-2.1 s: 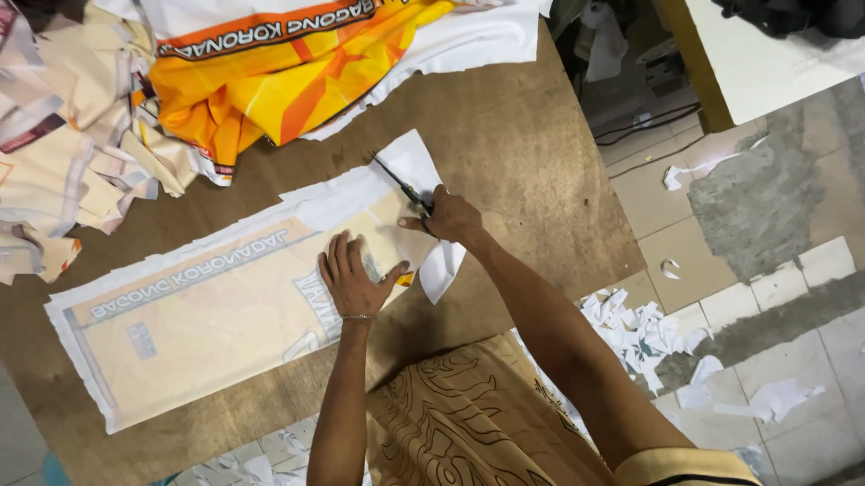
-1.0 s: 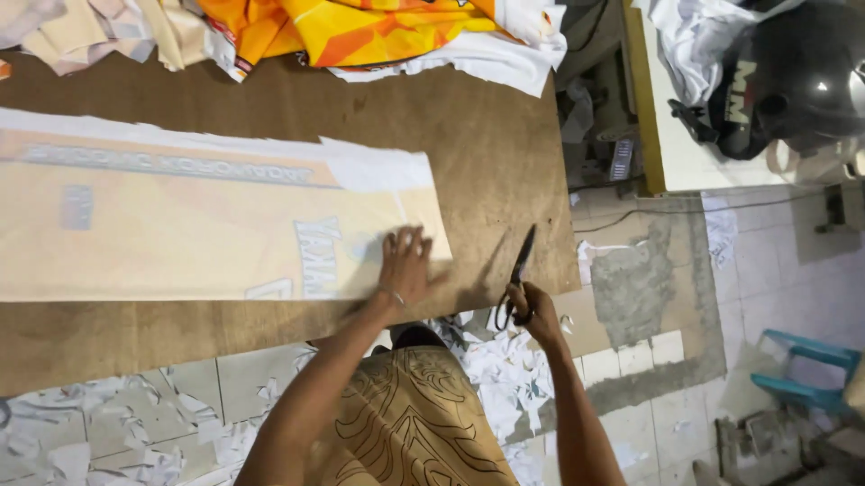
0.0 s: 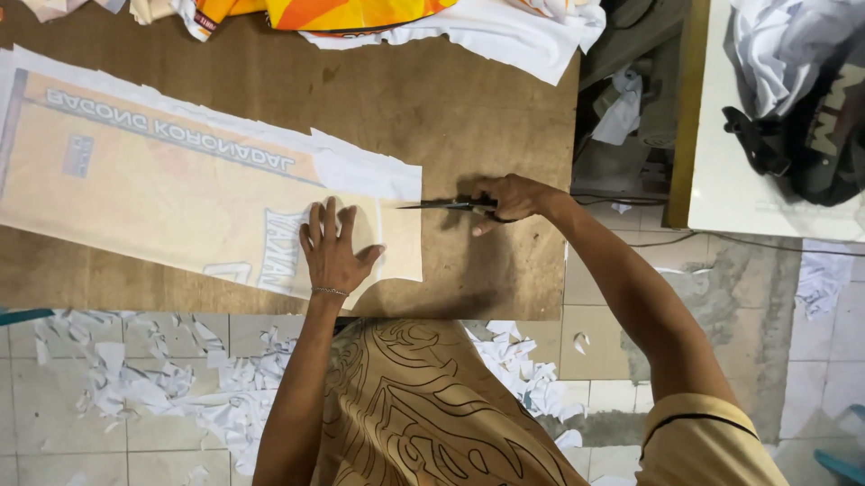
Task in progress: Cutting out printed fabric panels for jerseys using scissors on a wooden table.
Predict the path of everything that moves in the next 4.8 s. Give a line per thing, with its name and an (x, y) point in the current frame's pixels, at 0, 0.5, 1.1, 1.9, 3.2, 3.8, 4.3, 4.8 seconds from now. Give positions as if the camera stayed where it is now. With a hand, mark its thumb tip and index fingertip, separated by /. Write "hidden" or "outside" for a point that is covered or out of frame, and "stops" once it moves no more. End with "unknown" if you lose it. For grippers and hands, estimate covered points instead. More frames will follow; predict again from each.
black scissors: (459, 205) (454, 200) (415, 198) (369, 212) (347, 168) (324, 159) (275, 151) (252, 140)
peach printed jersey fabric panel: (203, 189) (197, 187) (191, 192) (176, 186) (169, 182) (170, 182) (161, 185) (157, 189)
left hand: (381, 249)/(351, 209) (381, 250)/(342, 198) (378, 247)/(329, 193) (267, 207)/(277, 190) (278, 214)/(269, 188) (284, 219)/(265, 186) (270, 225)/(254, 182) (111, 168)/(83, 140)
right hand: (469, 235)/(475, 200) (467, 228)/(473, 199) (430, 229)/(438, 194) (365, 253)/(398, 227) (350, 205)/(381, 168) (319, 197)/(348, 160) (278, 188)/(308, 154) (256, 179)/(280, 146)

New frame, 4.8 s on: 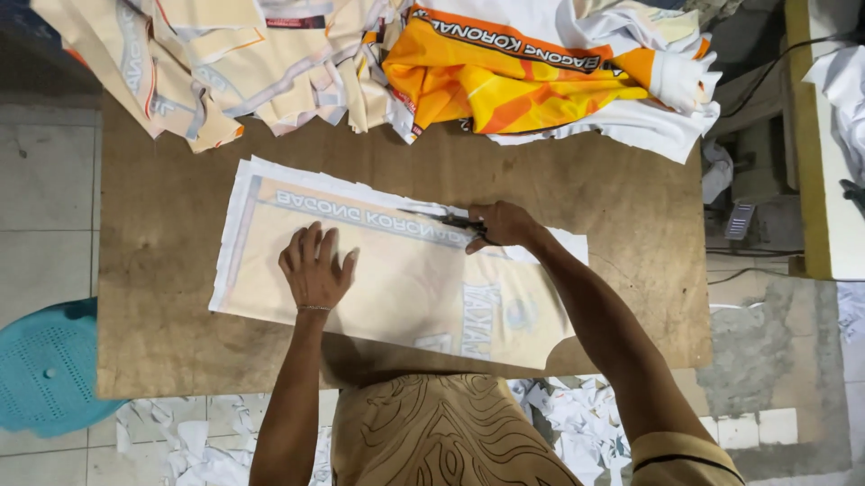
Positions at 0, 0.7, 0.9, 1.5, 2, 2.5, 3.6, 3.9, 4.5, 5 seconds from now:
black scissors: (454, 221) (400, 212) (398, 211) (351, 202) (319, 194) (285, 183) (471, 373) (518, 422) (381, 404) (347, 387)
peach printed jersey fabric panel: (392, 270) (375, 268) (379, 268) (386, 277) (377, 275) (377, 270) (440, 274) (481, 280) (479, 280) (466, 278)
left hand: (355, 254)/(335, 232) (349, 251)/(316, 225) (353, 253)/(321, 231) (353, 257)/(319, 234) (349, 256)/(319, 234) (349, 255)/(317, 233) (612, 341)/(593, 291) (513, 326)/(508, 294) (345, 336)/(337, 331) (340, 338)/(329, 328)
right hand: (464, 255)/(472, 225) (412, 242)/(424, 212) (404, 243)/(419, 215) (358, 240)/(379, 207) (326, 227)/(341, 193) (307, 206)/(318, 189) outside (500, 437)/(513, 431) (370, 439)/(385, 419) (333, 404)/(342, 408)

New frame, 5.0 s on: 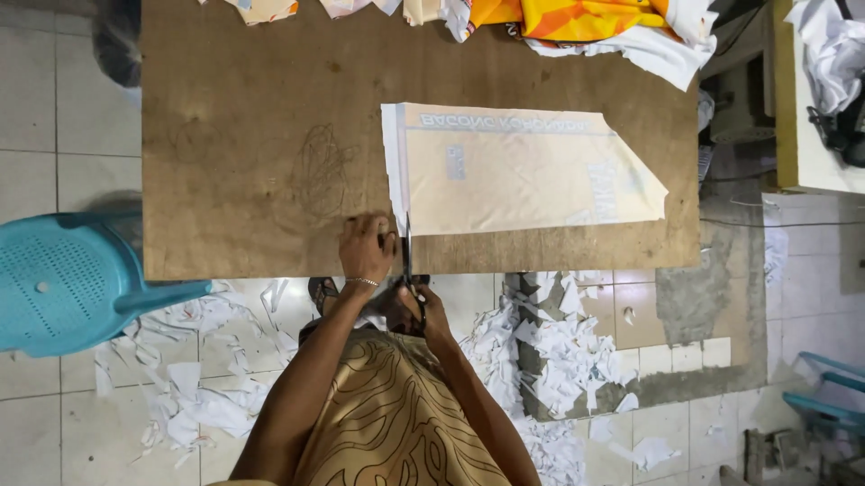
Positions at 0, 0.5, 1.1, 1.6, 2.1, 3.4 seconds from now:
black scissors: (408, 274) (407, 253) (409, 224) (408, 190) (406, 157) (648, 223)
peach printed jersey fabric panel: (520, 171) (521, 174) (527, 173) (541, 171) (541, 172) (570, 182)
narrow white fabric strip: (393, 169) (390, 170) (391, 172) (392, 177) (392, 205) hidden
left hand: (393, 235)/(383, 223) (397, 235)/(379, 217) (395, 239)/(376, 222) (398, 242)/(375, 231) (402, 267)/(390, 259) (512, 140)/(504, 135)
right hand: (399, 286)/(400, 297) (402, 268)/(403, 281) (401, 233)/(407, 249) (403, 184)/(401, 211) (401, 154)/(404, 182) (634, 230)/(628, 241)

